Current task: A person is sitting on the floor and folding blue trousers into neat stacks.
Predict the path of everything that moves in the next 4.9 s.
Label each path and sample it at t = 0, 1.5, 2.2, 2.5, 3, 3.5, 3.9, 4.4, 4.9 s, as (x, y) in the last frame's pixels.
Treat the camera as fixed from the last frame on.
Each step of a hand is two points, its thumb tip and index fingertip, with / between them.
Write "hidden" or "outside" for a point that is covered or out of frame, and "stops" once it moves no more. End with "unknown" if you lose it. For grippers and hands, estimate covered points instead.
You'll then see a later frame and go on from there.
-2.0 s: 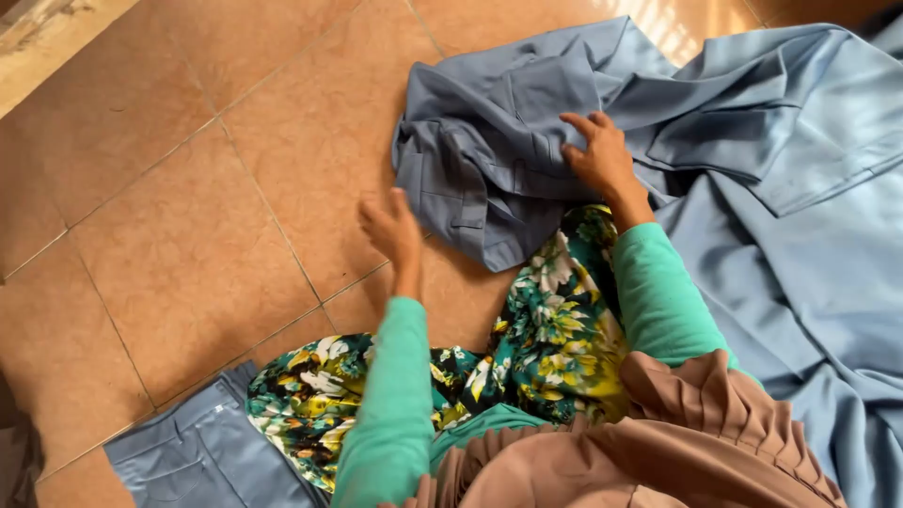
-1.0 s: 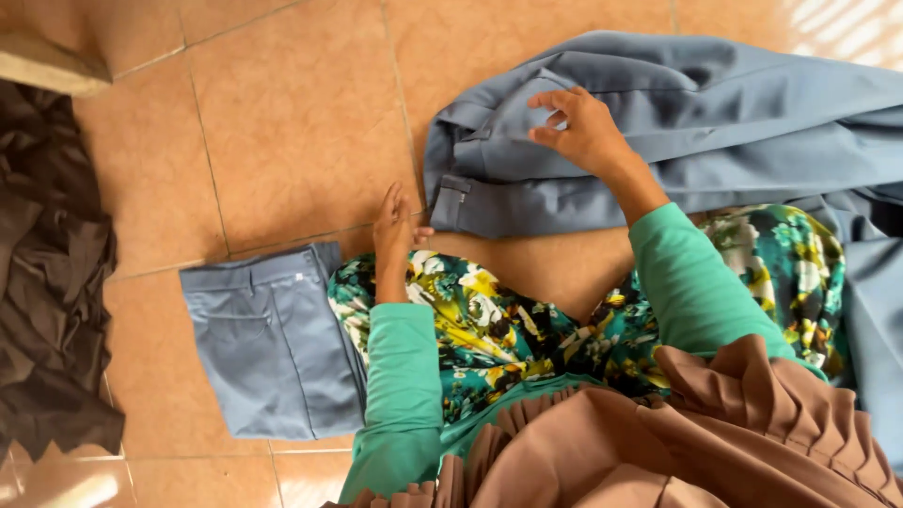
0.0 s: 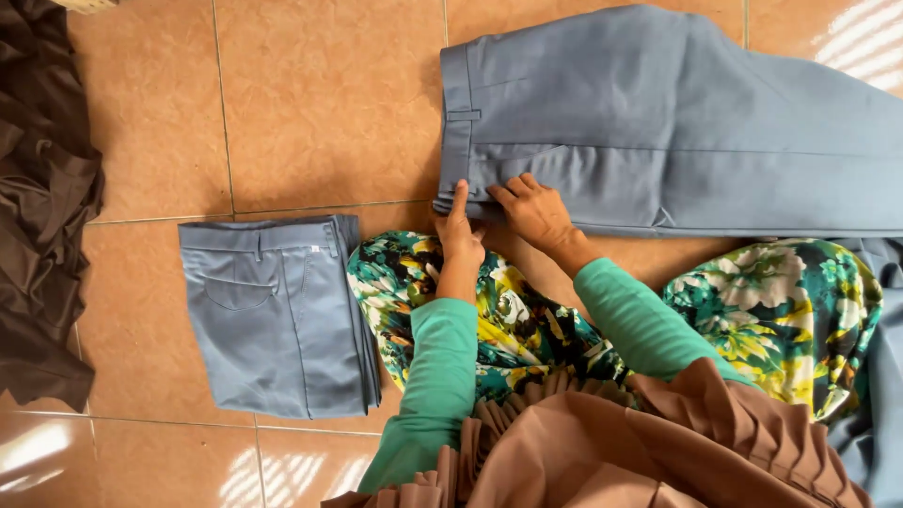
blue trousers: (670, 134) (602, 142) (481, 139) (479, 136) (458, 91) (442, 121) (436, 130) (463, 136) (439, 141)
left hand: (465, 169)/(435, 201) (475, 169)/(508, 178) (350, 168)/(361, 179) (490, 150)/(529, 163) (413, 68)/(457, 63) (407, 154)/(429, 161) (471, 195)/(425, 173) (617, 253)/(619, 230) (499, 219)/(501, 198)
right hand: (504, 195)/(494, 190) (513, 194)/(514, 195) (557, 193)/(555, 194) (549, 188)/(551, 184) (662, 117)/(658, 101) (676, 195)/(659, 173) (689, 168)/(703, 168) (676, 113)/(695, 69) (664, 200)/(674, 197)

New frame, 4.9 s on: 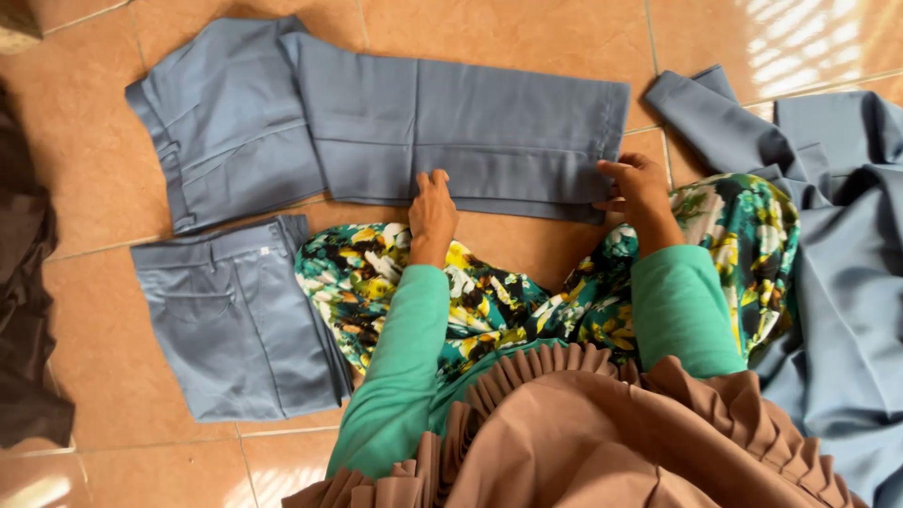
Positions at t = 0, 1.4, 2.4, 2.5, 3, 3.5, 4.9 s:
blue trousers: (374, 134) (384, 135) (565, 85) (590, 73) (474, 98) (461, 99) (478, 110)
left hand: (447, 203)/(444, 182) (422, 209)/(418, 191) (613, 152)/(599, 119) (647, 150)/(638, 118) (409, 121)/(443, 120) (527, 134)/(517, 93) (509, 179)/(487, 157)
right hand: (599, 163)/(611, 159) (590, 167)/(629, 153) (829, 54)/(828, 10) (835, 33)/outside (491, 118)/(500, 71) (504, 102)/(505, 71) (650, 75)/(657, 55)

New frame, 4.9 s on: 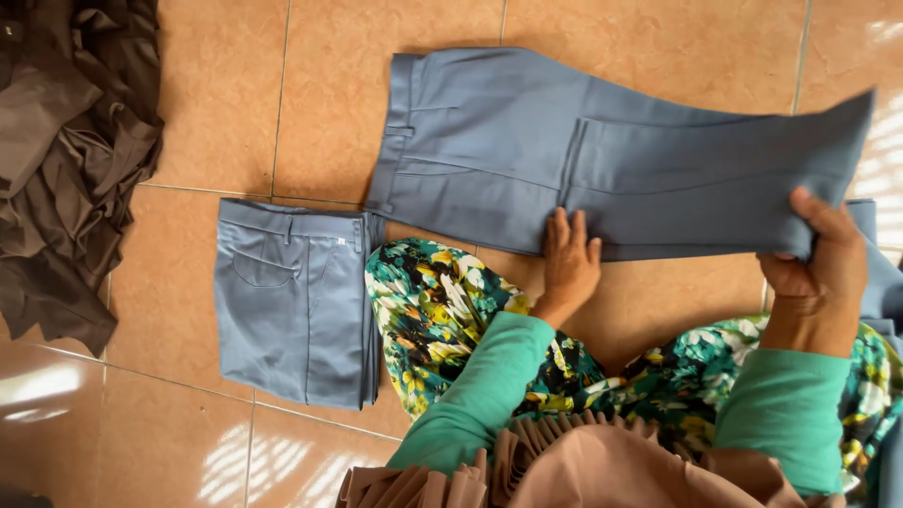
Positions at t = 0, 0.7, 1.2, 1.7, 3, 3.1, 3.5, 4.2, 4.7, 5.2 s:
blue trousers: (593, 169) (606, 189) (601, 186) (549, 197) (608, 179) (609, 178) (595, 175) (603, 153) (602, 167) (598, 183)
left hand: (596, 240)/(579, 212) (526, 202)/(507, 211) (525, 230)/(482, 213) (510, 232)/(512, 233) (513, 229)/(499, 223) (519, 229)/(503, 222) (514, 229)/(503, 232) (546, 204)/(529, 165) (556, 204)/(526, 168) (578, 252)/(569, 255)
right hand: (793, 193)/(805, 175) (588, 216)/(605, 191) (619, 240)/(651, 203) (603, 290)/(596, 241) (625, 150)/(634, 129) (574, 106)/(582, 81) (541, 70)/(552, 68) (569, 112)/(584, 78) (665, 230)/(698, 200) (617, 268)/(649, 243)

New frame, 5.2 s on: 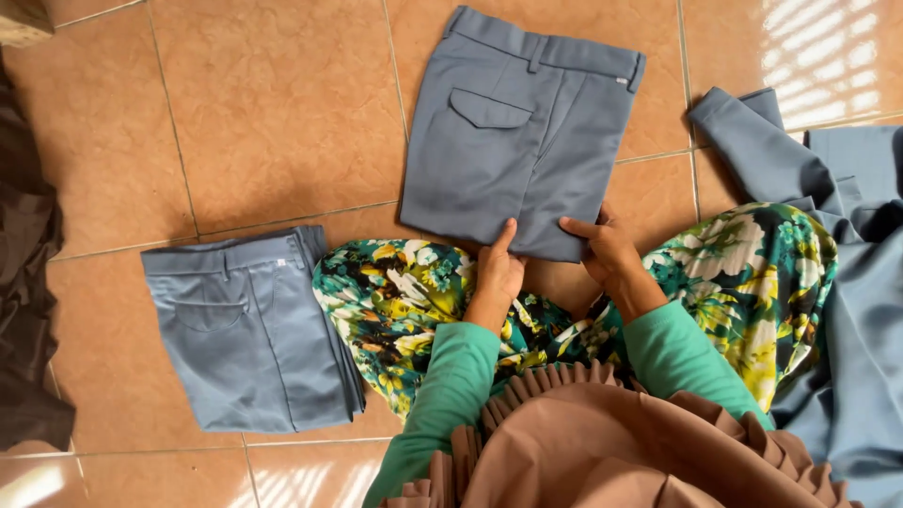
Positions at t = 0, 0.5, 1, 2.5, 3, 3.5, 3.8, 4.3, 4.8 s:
blue trousers: (519, 138) (477, 172) (173, 344) (261, 344) stops
left hand: (516, 213)/(511, 218) (419, 225)/(411, 218) (202, 425)/(194, 414) (276, 271)/(232, 271) (436, 185)/(397, 162) (754, 188)/(757, 134) outside outside (670, 71)/(673, 69)
right hand: (558, 219)/(583, 185) (576, 108)/(597, 123) (226, 230)/(218, 198) (293, 254)/(261, 219) (454, 179)/(459, 132) (772, 178)/(845, 142) outside outside outside

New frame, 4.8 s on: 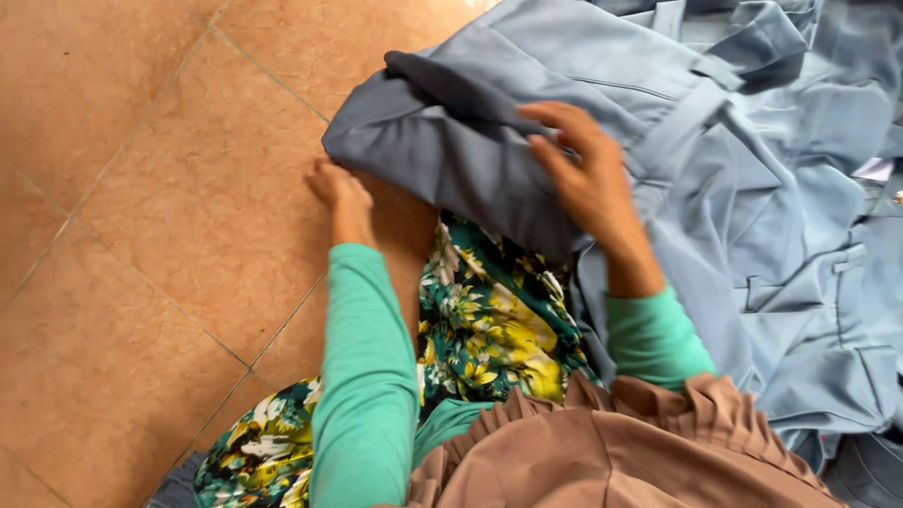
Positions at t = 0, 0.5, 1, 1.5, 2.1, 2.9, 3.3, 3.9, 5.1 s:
blue trousers: (543, 127) (521, 108) (459, 136) (406, 186) (334, 197) (341, 212) (358, 198) (351, 199) (266, 199)
left hand: (326, 157)/(330, 153) (565, 188)/(534, 127) (309, 200)/(320, 164) (356, 313)/(354, 284) (241, 344)/(263, 349) (214, 381)/(244, 389) (256, 351)/(275, 359) (137, 334)/(152, 330) (19, 368)/(48, 355)
right hand: (531, 141)/(520, 112) (633, 152)/(595, 112) (541, 122)/(533, 110) (451, 213)/(406, 202) (290, 120)/(349, 136) (258, 352)/(241, 347) (292, 355)/(294, 353) (371, 269)/(337, 304) (282, 160)/(297, 157)

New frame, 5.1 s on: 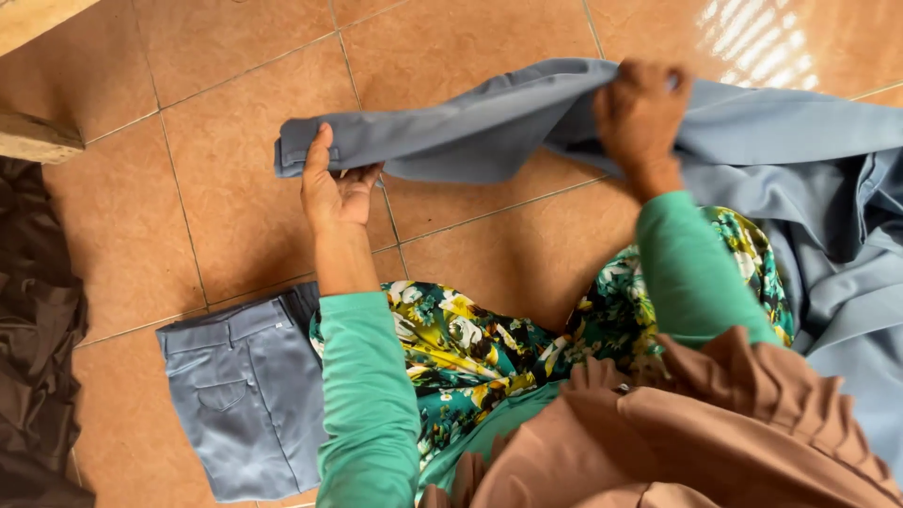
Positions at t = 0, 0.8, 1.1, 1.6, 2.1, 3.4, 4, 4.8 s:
blue trousers: (578, 113) (548, 68) (526, 156) (522, 161) (452, 162) (419, 180) (421, 177) (423, 174)
left hand: (326, 130)/(324, 133) (225, 69)/(243, 62) (255, 230)/(274, 231) (432, 190)/(464, 196) (267, 157)/(286, 142) (467, 240)/(453, 216) (454, 245)/(453, 235) (441, 240)/(441, 233)
right hand: (604, 87)/(615, 91) (649, 37)/(646, 33) (472, 216)/(473, 219) (474, 219)/(471, 217) (675, 121)/(658, 121) (622, 182)/(636, 152) (619, 168)/(635, 156) (634, 157)/(644, 154)

